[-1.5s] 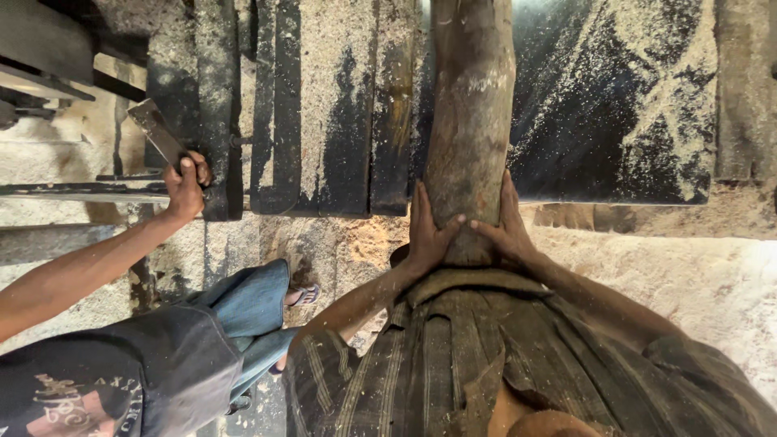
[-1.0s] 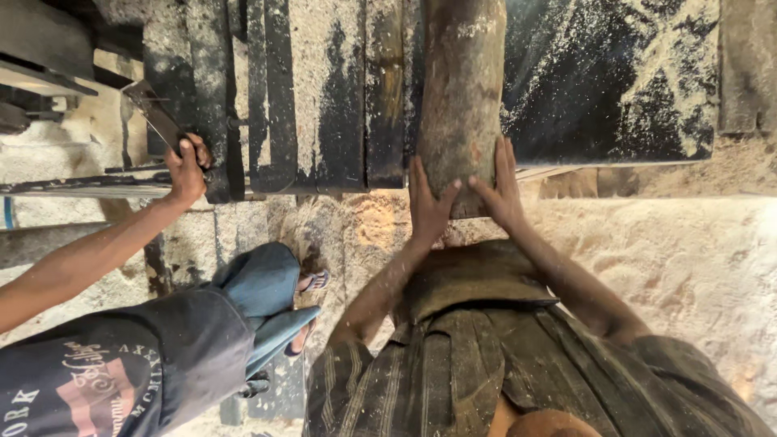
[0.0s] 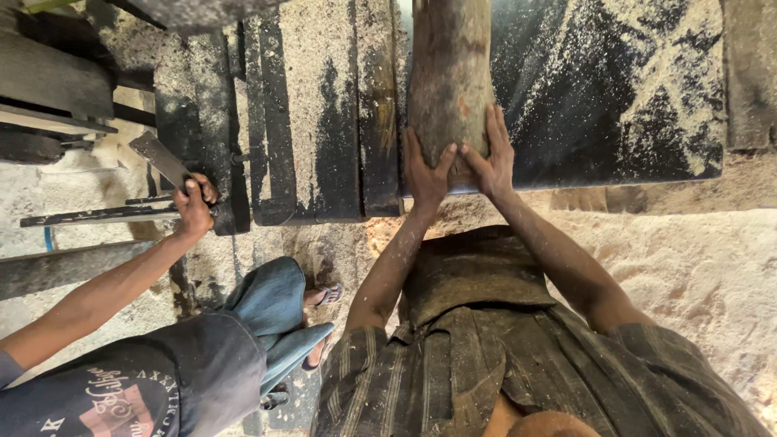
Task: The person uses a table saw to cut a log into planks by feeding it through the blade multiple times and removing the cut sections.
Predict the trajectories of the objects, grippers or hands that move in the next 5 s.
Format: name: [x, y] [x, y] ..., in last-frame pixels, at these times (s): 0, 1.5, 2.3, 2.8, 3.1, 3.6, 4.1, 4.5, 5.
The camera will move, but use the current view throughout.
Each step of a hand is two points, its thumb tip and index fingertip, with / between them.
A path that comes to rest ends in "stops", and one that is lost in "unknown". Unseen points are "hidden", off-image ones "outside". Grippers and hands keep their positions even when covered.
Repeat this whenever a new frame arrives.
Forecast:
grey-brown log with pale speckles: [450, 91] hidden hidden [525, 251] [473, 304] [470, 308] [487, 304] [490, 319] [486, 306]
left hand: [454, 147]/[408, 129] [382, 175]/[346, 159] [459, 252]/[424, 223] [488, 285]/[509, 283] [439, 361]/[471, 360] [435, 376]/[462, 370] [460, 386]/[474, 375] [454, 359]/[469, 353] [445, 337]/[469, 332]

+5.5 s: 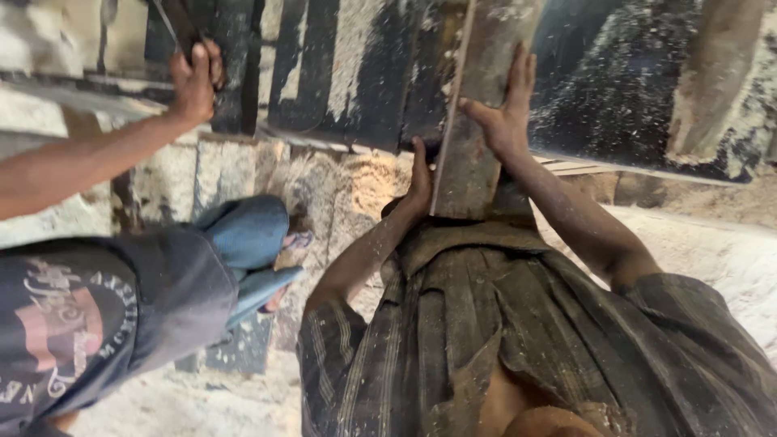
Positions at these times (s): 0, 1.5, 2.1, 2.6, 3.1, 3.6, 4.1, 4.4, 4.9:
grey-brown log with pale speckles: [486, 97] outside outside outside hidden hidden hidden hidden hidden
split log slab with brown bark: [711, 79] [711, 79] [711, 79] [651, 71] [578, 94] [543, 187] [512, 192] [488, 162] [476, 163]
left hand: [416, 140]/[457, 149] [481, 89]/[451, 11] [481, 14]/outside outside [531, 129]/[516, 80] [559, 301]/[588, 257] [520, 310]/[514, 238] [466, 294]/[461, 232] [443, 306]/[435, 242]
right hand: [466, 107]/[531, 42] [476, 60]/[526, 4] outside outside [557, 96]/[633, 42] [534, 210]/[591, 174] [530, 243]/[564, 195] [469, 245]/[522, 196] [446, 260]/[500, 210]

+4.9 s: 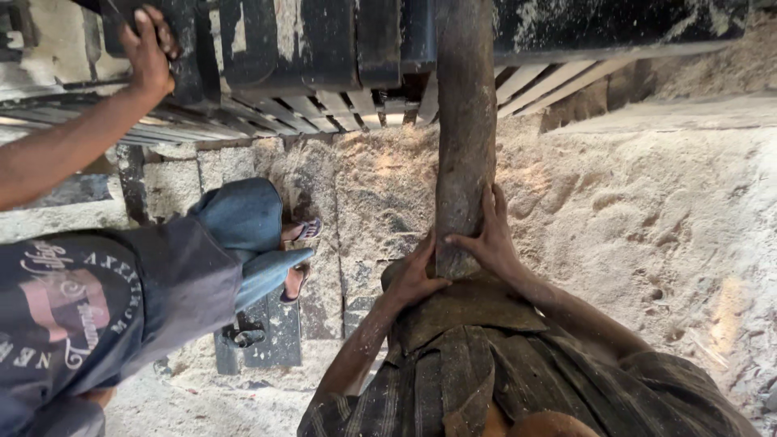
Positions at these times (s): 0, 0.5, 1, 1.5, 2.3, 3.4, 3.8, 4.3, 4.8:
grey-brown log with pale speckles: hidden outside outside outside outside [600, 34] [489, 142] [431, 148] [423, 85]
split log slab with brown bark: [466, 134] [468, 116] [477, 81] [483, 28] outside hidden hidden [671, 27] [671, 27]
left hand: [451, 285]/[433, 225] [456, 275]/[437, 219] [460, 224]/[441, 169] [466, 163]/[443, 113] [452, 27]/outside [492, 110]/[466, 63] [465, 258]/[438, 212] [425, 286]/[398, 240] [415, 236]/[401, 191]
right hand: [446, 241]/[491, 182] [449, 226]/[493, 173] [449, 181]/[498, 122] [453, 114]/[505, 55] outside [561, 49]/[628, 2] [461, 239]/[507, 186] [424, 255]/[460, 192] [425, 240]/[433, 165]

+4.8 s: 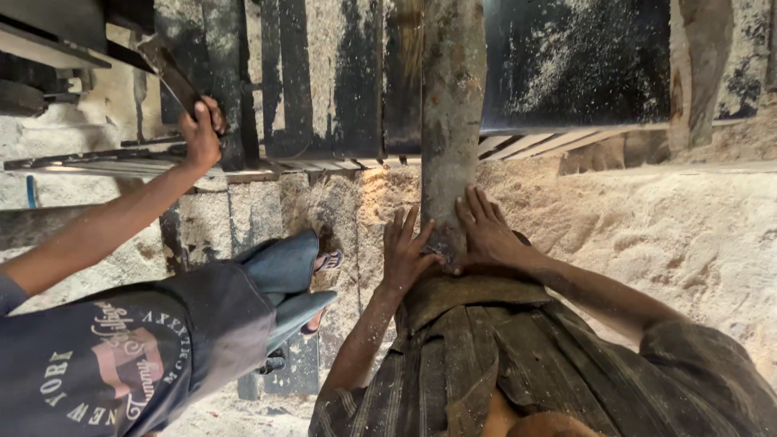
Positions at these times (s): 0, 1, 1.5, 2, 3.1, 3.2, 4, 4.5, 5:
grey-brown log with pale speckles: [453, 121] [444, 33] hidden hidden hidden hidden hidden hidden hidden
split log slab with brown bark: [701, 67] [701, 67] [649, 68] [478, 175] [436, 75] [434, 60] outside hidden hidden
left hand: [443, 263]/[430, 219] [433, 97]/[420, 64] [465, 237]/[453, 198] [468, 319]/[449, 271] [426, 161]/[417, 141] [424, 129]/[415, 115] [424, 54]/[398, 18] [440, 121]/[417, 82] [457, 226]/[442, 192]
right hand: [453, 268]/[462, 195] [450, 99]/[461, 32] [623, 78]/[669, 32] [453, 292]/[491, 231] [426, 145]/[453, 73] [426, 117]/[466, 60] [488, 7]/outside [450, 181]/[458, 137] [463, 262]/[463, 232]

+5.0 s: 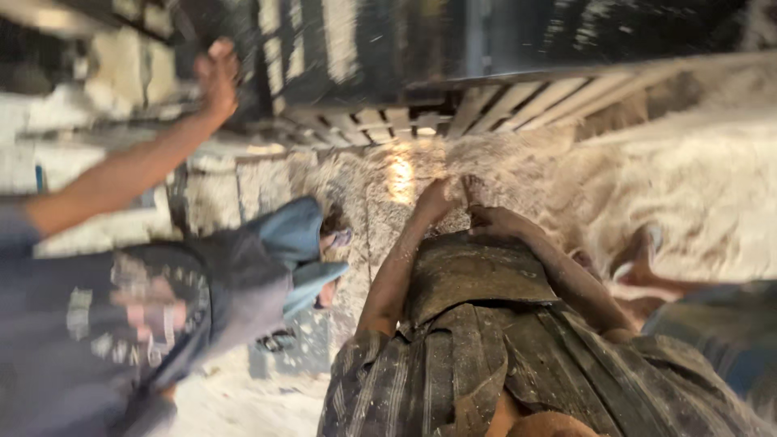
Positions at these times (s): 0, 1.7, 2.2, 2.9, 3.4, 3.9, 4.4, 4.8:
long green-handled brush: hidden outside outside [529, 3] [535, 62] outside [573, 54] outside
left hand: [461, 199]/[446, 168] [281, 149]/[278, 139] [283, 144]/[278, 124] [278, 119]/[281, 106] [278, 114]/[281, 101] [273, 117]/[276, 104] stops
right hand: [468, 235]/[467, 207] outside outside [540, 57]/[552, 35] [556, 123]/[565, 94] outside [577, 117]/[585, 100] [482, 50]/[475, 61]

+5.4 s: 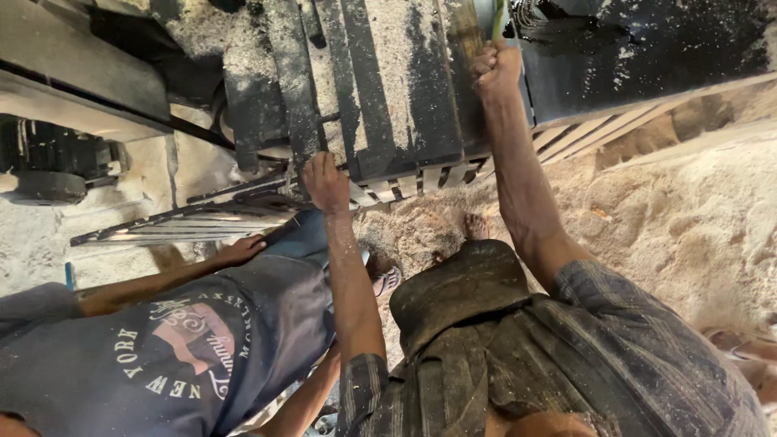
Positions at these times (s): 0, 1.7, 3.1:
left hand: [330, 165]/[330, 153] [220, 191]/[213, 176] [230, 172]/[194, 164]
right hand: [499, 27]/[493, 37] [348, 91]/[334, 60] [376, 100]/[370, 72]

